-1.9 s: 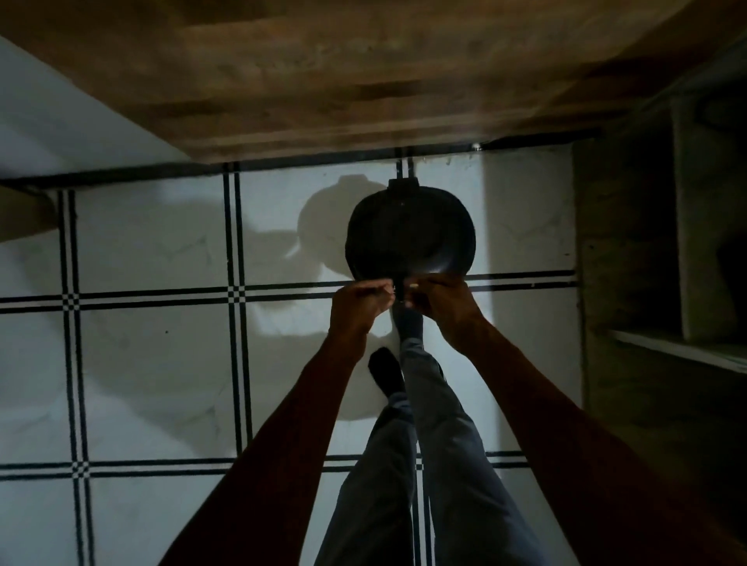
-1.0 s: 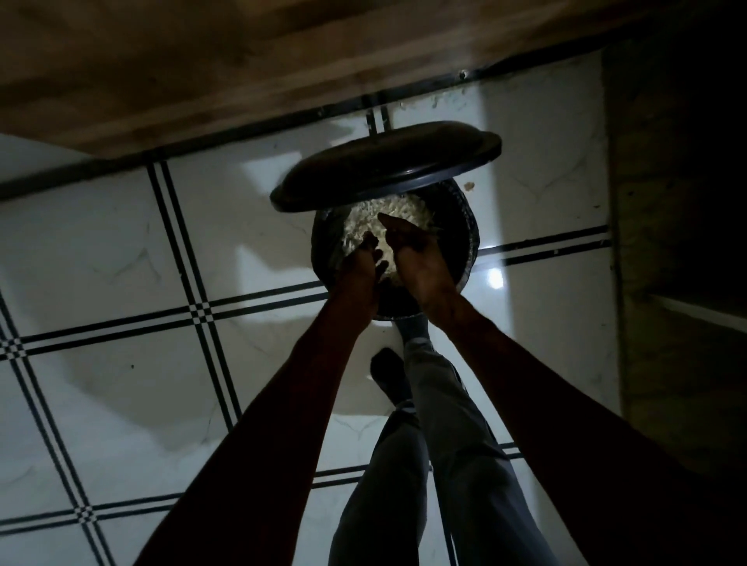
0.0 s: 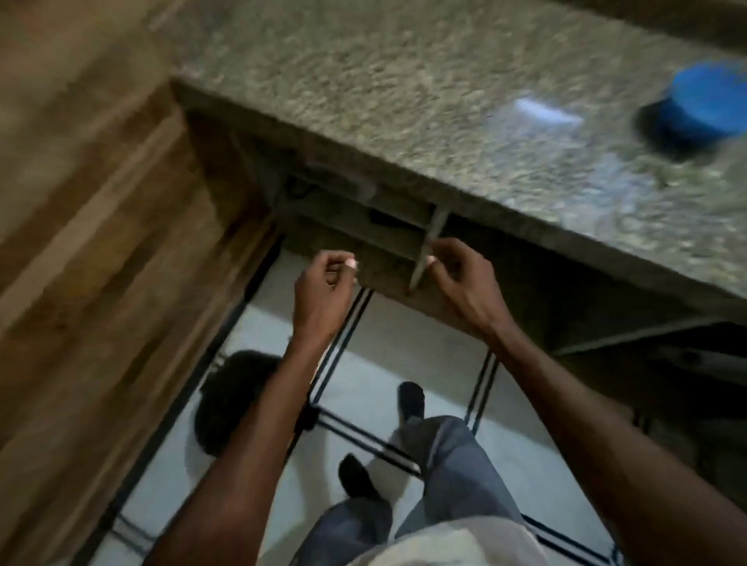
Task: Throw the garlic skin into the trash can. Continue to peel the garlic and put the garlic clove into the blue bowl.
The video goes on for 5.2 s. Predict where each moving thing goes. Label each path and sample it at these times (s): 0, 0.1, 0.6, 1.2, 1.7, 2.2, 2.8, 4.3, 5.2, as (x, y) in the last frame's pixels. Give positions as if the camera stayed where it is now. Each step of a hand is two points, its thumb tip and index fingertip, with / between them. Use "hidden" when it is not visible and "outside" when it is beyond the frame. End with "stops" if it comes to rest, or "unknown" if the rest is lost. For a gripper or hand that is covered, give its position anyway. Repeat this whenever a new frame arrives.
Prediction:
partial garlic bulb: hidden (665, 180) (665, 180) (665, 180) (666, 174) (688, 164) (684, 171) (665, 177) (673, 156)
peeled garlic clove: hidden hidden outside outside outside (738, 106) (738, 106) hidden hidden
left hand: (351, 267)/(353, 263) (427, 227)/(429, 225) (618, 180)/(615, 172) (667, 166)/(662, 150) (680, 172)/(676, 158) (700, 163)/(693, 152) (699, 157)/(689, 157) (662, 167)/(657, 171) (649, 167)/(652, 166)
right hand: (429, 258)/(429, 245) (512, 228)/(510, 216) (735, 214)/(727, 211) outside outside (706, 162)/(697, 157) (701, 167)/(687, 166) (670, 177)/(675, 181) (691, 163)/(685, 155)

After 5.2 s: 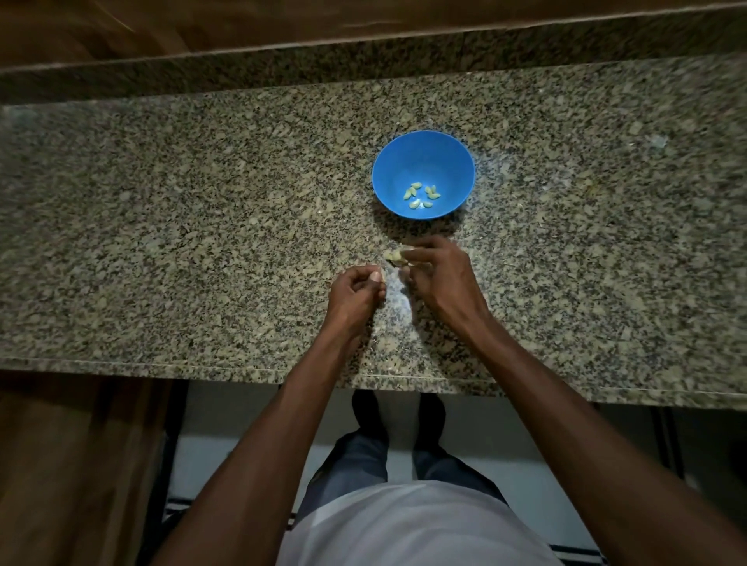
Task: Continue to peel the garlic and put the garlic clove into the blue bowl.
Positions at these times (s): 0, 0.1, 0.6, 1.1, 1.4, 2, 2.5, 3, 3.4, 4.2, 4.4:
garlic clove: (378, 275) (387, 277) (384, 283) (381, 289) (401, 288) (416, 300) (417, 292) (416, 295) (415, 289) (418, 283) (411, 278)
left hand: (377, 278)/(381, 274) (385, 277)/(385, 275) (374, 282)/(381, 276) (376, 289)/(378, 285) (398, 288)/(395, 281) (402, 297)/(389, 278) (381, 299)/(367, 287) (382, 300)/(366, 286) (383, 301)/(368, 285) (419, 280)/(416, 277) (410, 280)/(409, 277)
right hand: (409, 267)/(405, 254) (395, 273)/(393, 262) (399, 280)/(398, 278) (411, 277)/(408, 276) (411, 280)/(408, 278) (418, 297)/(419, 297) (431, 300)/(427, 302) (427, 300)/(424, 300) (423, 295)/(425, 300) (417, 279)/(422, 280) (418, 276)/(413, 276)

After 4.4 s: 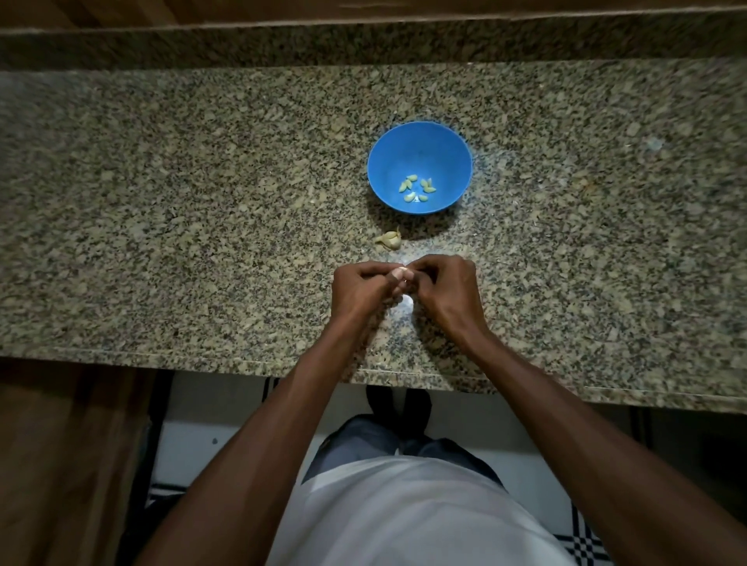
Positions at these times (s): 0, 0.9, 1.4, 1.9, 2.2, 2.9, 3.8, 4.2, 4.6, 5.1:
garlic clove: (404, 273) (399, 276) (401, 275) (405, 273) (408, 273) (398, 265) (394, 275) (392, 277) (390, 286) (389, 267)
left hand: (403, 275)/(402, 272) (386, 280)/(391, 270) (400, 276)/(400, 278) (398, 275)/(400, 273) (396, 271)/(401, 270) (392, 270)/(394, 268) (391, 283)/(391, 277) (384, 280)/(372, 265) (377, 281)/(373, 267) (394, 271)/(371, 258)
right hand: (411, 271)/(406, 272) (404, 278)/(405, 275) (405, 271)/(403, 276) (410, 276)/(408, 282) (412, 279)/(405, 281) (415, 267)/(410, 268) (400, 278)/(394, 271) (397, 280)/(395, 279) (395, 289)/(382, 289) (390, 268)/(395, 267)

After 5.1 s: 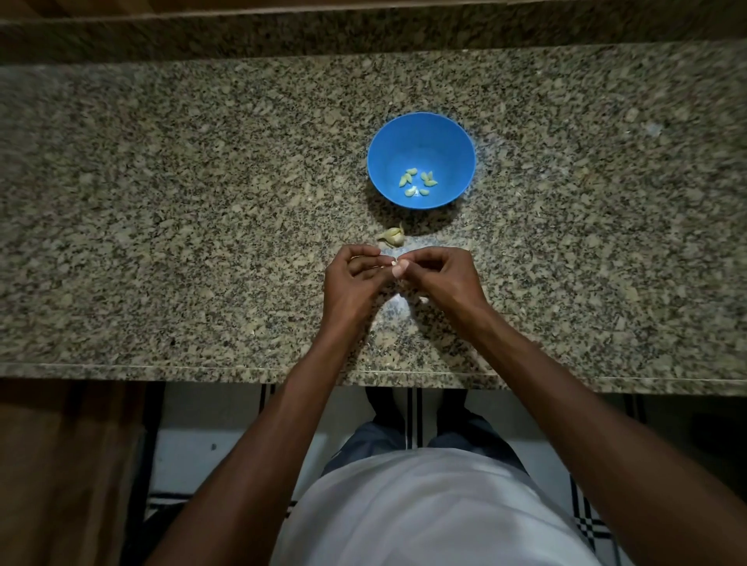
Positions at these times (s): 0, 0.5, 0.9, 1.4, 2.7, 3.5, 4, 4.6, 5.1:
garlic clove: (396, 265) (400, 270) (412, 269) (401, 276) (416, 272) (457, 224) stops
left hand: (402, 269)/(376, 256) (398, 277)/(378, 253) (393, 276)/(388, 268) (393, 277)/(395, 271) (392, 277)/(385, 263) (344, 270)/(359, 242) (351, 273)/(367, 251) (338, 278)/(349, 239) (353, 308)/(352, 265)
right hand: (397, 266)/(401, 265) (404, 269)/(404, 271) (428, 267)/(413, 257) (406, 276)/(402, 276) (424, 272)/(420, 267) (460, 256)/(447, 264) (449, 247)/(442, 246) (434, 260)/(425, 258) (422, 313)/(420, 301)

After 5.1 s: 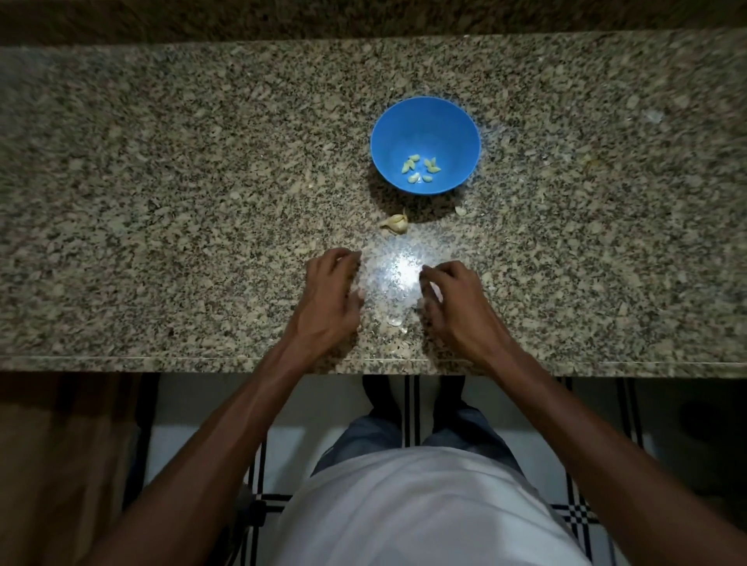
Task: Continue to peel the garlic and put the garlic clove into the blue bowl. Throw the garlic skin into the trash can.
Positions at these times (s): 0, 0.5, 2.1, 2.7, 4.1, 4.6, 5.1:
papery garlic skin pieces: (399, 317) (405, 329) (389, 303) (272, 333) outside outside outside
left hand: (356, 296)/(356, 253) (407, 352)/(388, 292) (366, 322)/(380, 309) (261, 335)/(262, 332) outside unknown
right hand: (427, 300)/(425, 288) (423, 325)/(415, 291) (406, 318)/(399, 315) (283, 321)/(289, 332) outside unknown

